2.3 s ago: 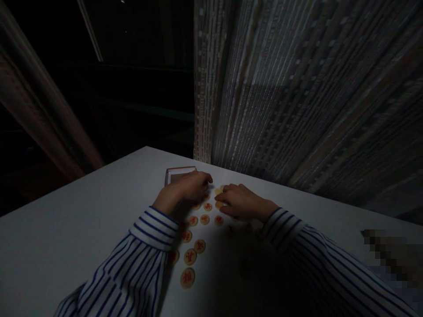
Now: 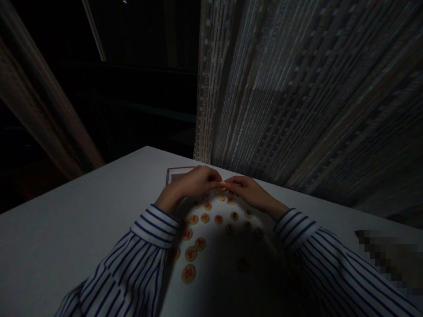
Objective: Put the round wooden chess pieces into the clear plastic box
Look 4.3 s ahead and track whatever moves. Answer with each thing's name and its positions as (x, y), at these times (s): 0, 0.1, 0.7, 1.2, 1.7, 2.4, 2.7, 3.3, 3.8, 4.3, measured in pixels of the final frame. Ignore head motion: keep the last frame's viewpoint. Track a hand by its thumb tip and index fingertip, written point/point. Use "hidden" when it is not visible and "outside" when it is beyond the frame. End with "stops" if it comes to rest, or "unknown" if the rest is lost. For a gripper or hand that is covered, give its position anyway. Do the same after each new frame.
round wooden chess piece, red character: (223, 186) (222, 185) (226, 186) (229, 186) (228, 187) (231, 190) (230, 193) (230, 197) (226, 203) (223, 207)
left hand: (223, 185)/(221, 188) (223, 184)/(221, 189) (226, 185)/(226, 185) (225, 186)/(226, 186) (224, 185)/(226, 187) (214, 182)/(217, 182) (207, 183)/(210, 180) (207, 184)/(209, 182) (209, 188)/(211, 186) (214, 190)/(217, 187)
right hand: (224, 185)/(221, 189) (225, 184)/(222, 187) (228, 185)/(223, 185) (229, 192)/(224, 184) (230, 192)/(224, 185) (231, 196)/(228, 188) (231, 199)/(226, 190) (230, 201)/(227, 195) (225, 205)/(224, 204) (225, 209)/(222, 207)

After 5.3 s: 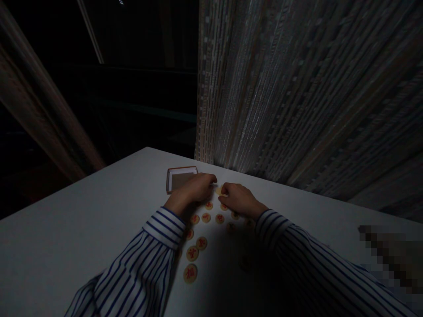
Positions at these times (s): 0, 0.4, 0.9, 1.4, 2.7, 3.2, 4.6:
round wooden chess piece, red character: (221, 195) (224, 189) (226, 183) (226, 182) (218, 194) (217, 198) (217, 200)
left hand: (209, 187)/(216, 183) (211, 186)/(216, 181) (223, 186)/(222, 178) (227, 185)/(225, 179) (219, 196)/(217, 194) (220, 200)/(215, 196) (217, 185)/(217, 184)
right hand: (221, 198)/(223, 194) (225, 189)/(224, 190) (228, 181)/(226, 183) (228, 180)/(226, 183) (229, 187)/(225, 184) (228, 189)/(223, 188) (225, 182)/(222, 186)

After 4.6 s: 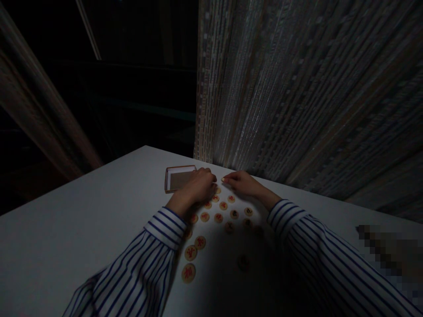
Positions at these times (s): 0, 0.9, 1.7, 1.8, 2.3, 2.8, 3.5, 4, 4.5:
round wooden chess piece, red character: (223, 181) (222, 178) (223, 176) (223, 175) (223, 172) (224, 177) (225, 183) hidden hidden
left hand: (216, 184)/(216, 183) (224, 179)/(220, 176) (223, 178)/(220, 174) (223, 177)/(221, 175) (222, 172)/(223, 172) (219, 174)/(221, 176) (204, 172)/(203, 174) (201, 172)/(201, 173) (200, 169)/(201, 170)
right hand: (223, 181)/(221, 185) (224, 176)/(219, 179) (224, 176)/(221, 173) (225, 176)/(220, 171) (224, 176)/(220, 170) (223, 180)/(217, 176) (227, 185)/(225, 184) (228, 189)/(225, 190) (223, 193)/(219, 195)

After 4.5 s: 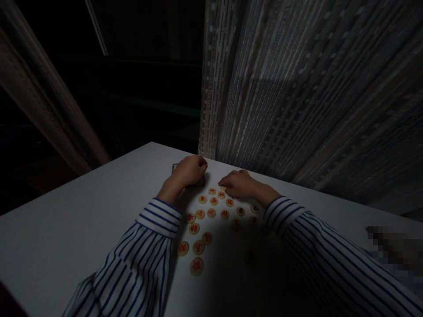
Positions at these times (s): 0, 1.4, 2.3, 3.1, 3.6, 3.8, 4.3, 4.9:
round wooden chess piece, black character: (223, 187) (222, 173) (223, 174) (231, 168) (256, 185) (267, 196) (325, 247) (377, 285)
left hand: (206, 166)/(207, 167) (216, 174)/(216, 169) (223, 171)/(220, 174) (233, 168)/(230, 173) (258, 183)/(247, 190) (263, 191)/(253, 197) (310, 237)/(297, 237) (352, 271)/(341, 264)
right hand: (229, 190)/(224, 192) (223, 172)/(218, 174) (224, 169)/(221, 172) (232, 168)/(230, 167) (250, 186)/(243, 182) (262, 196)/(250, 190) (310, 235)/(293, 229) (353, 264)/(332, 253)

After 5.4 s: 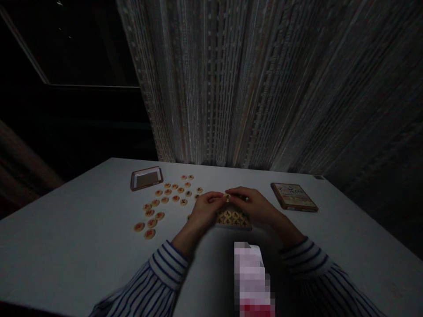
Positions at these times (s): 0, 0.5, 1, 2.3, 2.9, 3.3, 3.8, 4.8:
round wooden chess piece, black character: (227, 197) (226, 197) (234, 194) (239, 203) (238, 204) (239, 204) hidden hidden
left hand: (230, 198)/(226, 198) (226, 198)/(224, 200) (222, 201)/(225, 201) (216, 209)/(221, 204) stops
right hand: (229, 199)/(223, 194) (227, 203)/(221, 196) (237, 201)/(231, 196) (244, 207)/(239, 206) stops

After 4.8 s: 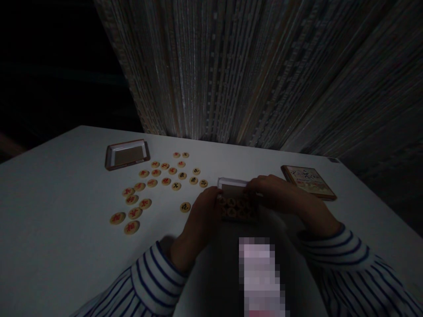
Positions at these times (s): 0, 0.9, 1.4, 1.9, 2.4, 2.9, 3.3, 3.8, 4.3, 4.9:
left hand: (216, 201)/(223, 193) (216, 200)/(224, 192) (216, 200)/(224, 193) (217, 201)/(223, 193) (217, 202)/(223, 193) (218, 201)/(223, 193) (226, 197)/(227, 198) (204, 177)/(205, 181) (170, 151)/(176, 159) (184, 202)/(186, 192)
right hand: (254, 196)/(246, 197) (254, 197)/(247, 199) (255, 197)/(248, 200) (255, 193)/(246, 192) (255, 185)/(252, 183) (255, 185)/(252, 184) (253, 177)/(255, 178) (254, 171)/(252, 171) (255, 170)/(251, 171) (225, 173)/(220, 169)

